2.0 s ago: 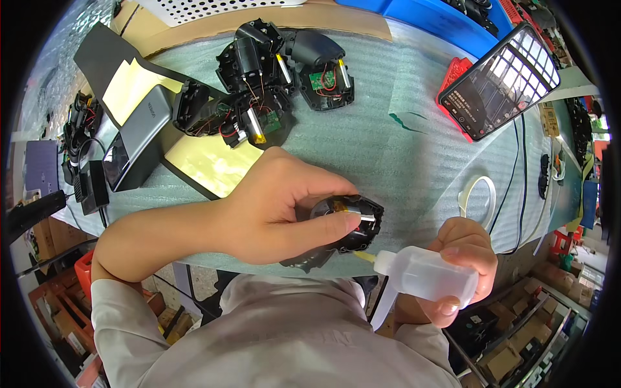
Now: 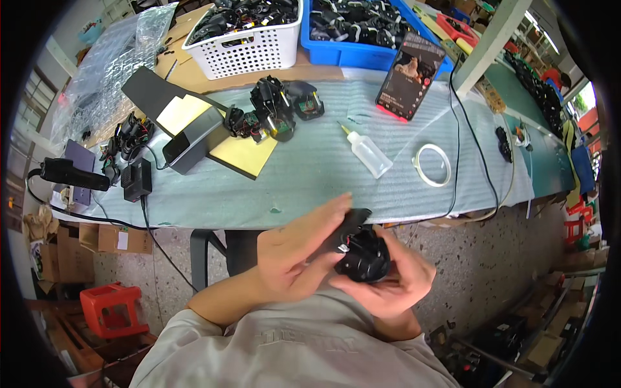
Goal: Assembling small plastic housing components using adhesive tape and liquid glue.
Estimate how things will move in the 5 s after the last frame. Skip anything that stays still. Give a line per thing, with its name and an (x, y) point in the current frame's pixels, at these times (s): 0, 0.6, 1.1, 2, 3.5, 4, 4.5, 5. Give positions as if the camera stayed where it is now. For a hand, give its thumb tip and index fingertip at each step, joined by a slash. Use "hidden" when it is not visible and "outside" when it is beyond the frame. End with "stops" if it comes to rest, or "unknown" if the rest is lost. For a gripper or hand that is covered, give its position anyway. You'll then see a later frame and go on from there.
black plastic housing: (359, 250) (359, 228) (335, 243) (339, 260) (328, 261) (321, 273) stops
left hand: (333, 251)/(339, 205) (343, 256)/(347, 202) (328, 268)/(336, 212) (322, 262)/(343, 241) (329, 274)/(334, 236) (326, 288)/(332, 258) (327, 289)/(331, 264) (323, 305)/(335, 264)
right hand: (328, 276)/(375, 229) (336, 249)/(356, 224) (353, 264)/(369, 244) (350, 284)/(338, 278) (305, 291)/(321, 266) (337, 293)/(329, 282) (336, 294)/(332, 290) (323, 307)/(348, 257)

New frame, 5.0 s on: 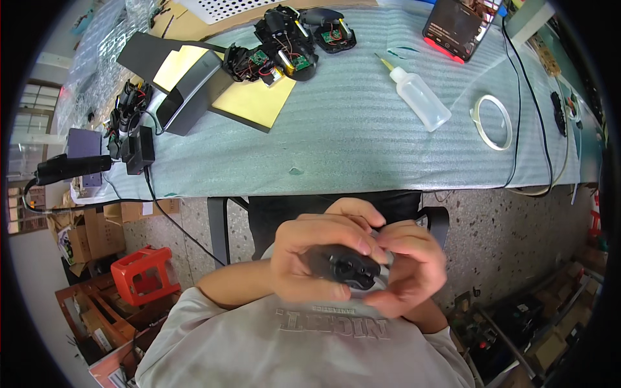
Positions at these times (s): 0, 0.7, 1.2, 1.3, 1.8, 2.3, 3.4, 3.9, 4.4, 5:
black plastic housing: (347, 267) (361, 256) (364, 250) (355, 233) (359, 139) (356, 107) (362, 138) (362, 189) (369, 186) (369, 201)
white tape roll: (493, 122) (493, 122) (493, 122) (493, 122) (493, 118) (446, 152) (436, 221) hidden hidden hidden
left hand: (349, 306)/(369, 251) (352, 273)/(369, 225) (358, 263)/(372, 213) (351, 255)/(359, 210) (362, 145)/(359, 116) (397, 187)/(398, 175) (367, 150)/(355, 121) (360, 213)/(371, 159) (369, 207)/(382, 166) (370, 209)/(386, 179)
right hand: (349, 299)/(387, 239) (349, 280)/(371, 233) (357, 270)/(378, 230) (353, 253)/(372, 213) (483, 139)/(489, 130) (426, 200)/(434, 197) (434, 227)/(439, 218) (397, 227)/(404, 219) (393, 218)/(399, 216) (400, 233)/(404, 218)

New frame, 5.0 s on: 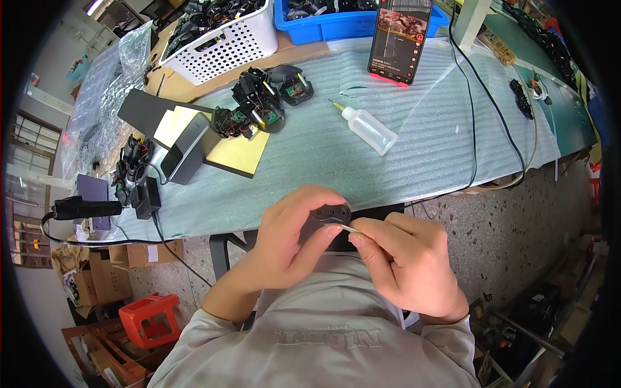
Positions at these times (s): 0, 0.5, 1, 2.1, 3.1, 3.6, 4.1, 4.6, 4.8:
black plastic housing: (328, 219) (323, 223) (324, 238) (330, 271) (345, 248) (357, 247) (345, 252) (337, 259) (333, 265)
white tape roll: hidden (377, 239) (408, 239) (389, 261) (401, 227) (411, 226) (422, 232) (415, 234) (405, 239)
left hand: (333, 226)/(340, 201) (332, 228)/(339, 209) (325, 234)/(342, 220) (344, 323)/(352, 251) (339, 260)/(343, 216) (351, 247)/(376, 218) (340, 258)/(344, 216) (339, 264)/(346, 227) (358, 313)/(350, 234)
right hand: (361, 242)/(360, 228) (388, 271)/(354, 240) (401, 278)/(366, 252) (379, 292)/(346, 278) (391, 270)/(354, 246) (397, 271)/(363, 251) (414, 263)/(380, 256) (401, 276)/(375, 261) (389, 282)/(367, 269)

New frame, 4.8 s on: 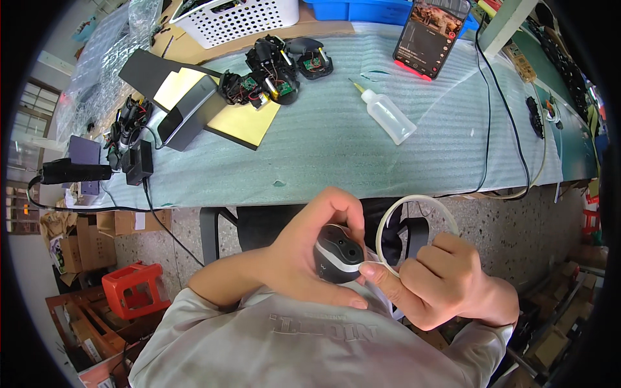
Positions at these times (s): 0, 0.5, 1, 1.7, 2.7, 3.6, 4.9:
black plastic housing: (338, 254) (317, 277) (311, 281) (323, 260) (316, 296) stops
white tape roll: (417, 236) (378, 267) (387, 250) (377, 235) (360, 280) (359, 281) (354, 285)
left hand: (358, 308)/(359, 223) (317, 329)/(389, 243) (320, 320)/(393, 234) (336, 314)/(344, 218) (323, 295)/(334, 278) (315, 298)/(323, 286) (325, 313)/(330, 299)
right hand: (391, 278)/(372, 262) (366, 305)/(336, 306) (367, 303)/(344, 288) (374, 280)/(345, 264) (357, 310)/(328, 300) (357, 311)/(330, 297) (335, 314)/(343, 312)

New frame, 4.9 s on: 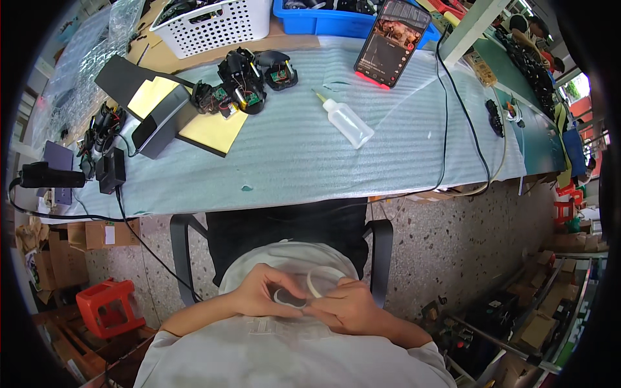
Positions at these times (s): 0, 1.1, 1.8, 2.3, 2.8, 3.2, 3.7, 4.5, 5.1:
black plastic housing: (288, 298) (275, 268) (323, 253) (309, 256) (306, 264) (283, 232) (257, 99) outside hidden
white tape roll: (325, 285) (417, 155) stops
left hand: (299, 315)/(303, 300) (292, 284)/(288, 263) (328, 267)/(331, 231) (309, 287)/(332, 242) (305, 266)/(323, 251) (286, 258)/(284, 206) (247, 119)/(250, 73) outside (254, 69)/(263, 50)
right hand: (309, 314)/(317, 311) (393, 169)/(423, 137) (312, 261)/(339, 254) (313, 270)/(318, 239) (310, 300)/(342, 279) (303, 259)/(324, 254) (313, 174)/(316, 166) (303, 185)/(307, 174) (303, 174)/(312, 168)

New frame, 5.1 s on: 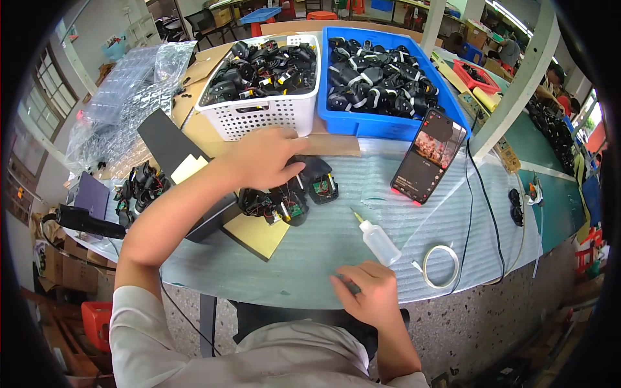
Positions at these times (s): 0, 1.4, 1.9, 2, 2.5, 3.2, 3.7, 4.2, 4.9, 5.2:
clear glue bottle with yellow nozzle: (380, 243) (380, 243) (388, 258) (388, 260) (421, 261) (408, 280) (403, 278) (407, 282) (401, 290) (394, 292)
black plastic housing: (320, 180) (320, 180) (319, 187) (318, 189) (347, 196) (342, 275) stops
left hand: (297, 173)/(306, 153) (297, 263)/(302, 246) (311, 190)/(327, 172) (309, 192)/(321, 175) (340, 194)/(336, 178) (334, 273)/(327, 264) (330, 277)/(326, 266) (326, 278)/(321, 266) (327, 274)/(320, 260) (327, 274)/(320, 260)
right hand: (335, 281)/(343, 277) (367, 253)/(387, 221) (374, 261)/(400, 240) (374, 262)/(401, 241) (422, 272)/(438, 250) (418, 281)/(422, 268) (402, 283)/(414, 267) (411, 284)/(419, 269) (401, 301)/(409, 279) (391, 304)/(400, 281)

